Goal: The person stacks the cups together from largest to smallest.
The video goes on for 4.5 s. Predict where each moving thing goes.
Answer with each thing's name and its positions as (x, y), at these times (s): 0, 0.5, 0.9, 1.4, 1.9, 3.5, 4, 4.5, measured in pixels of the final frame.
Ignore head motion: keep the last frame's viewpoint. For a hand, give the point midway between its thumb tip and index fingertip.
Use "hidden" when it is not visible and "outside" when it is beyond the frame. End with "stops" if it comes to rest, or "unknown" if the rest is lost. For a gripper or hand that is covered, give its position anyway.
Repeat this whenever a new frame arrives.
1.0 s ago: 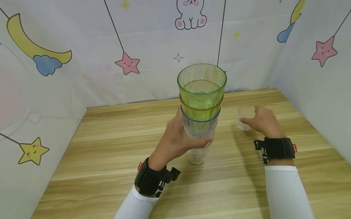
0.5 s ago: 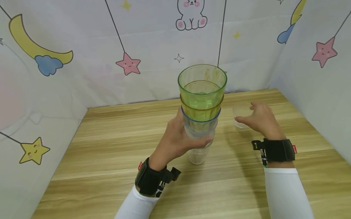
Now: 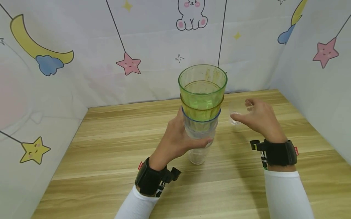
small clear plastic cup: (239, 113) (237, 107) (236, 104) (236, 98) (241, 89) hidden hidden (207, 64)
right hand: (233, 108) (232, 101) (232, 97) (232, 93) (236, 82) unknown

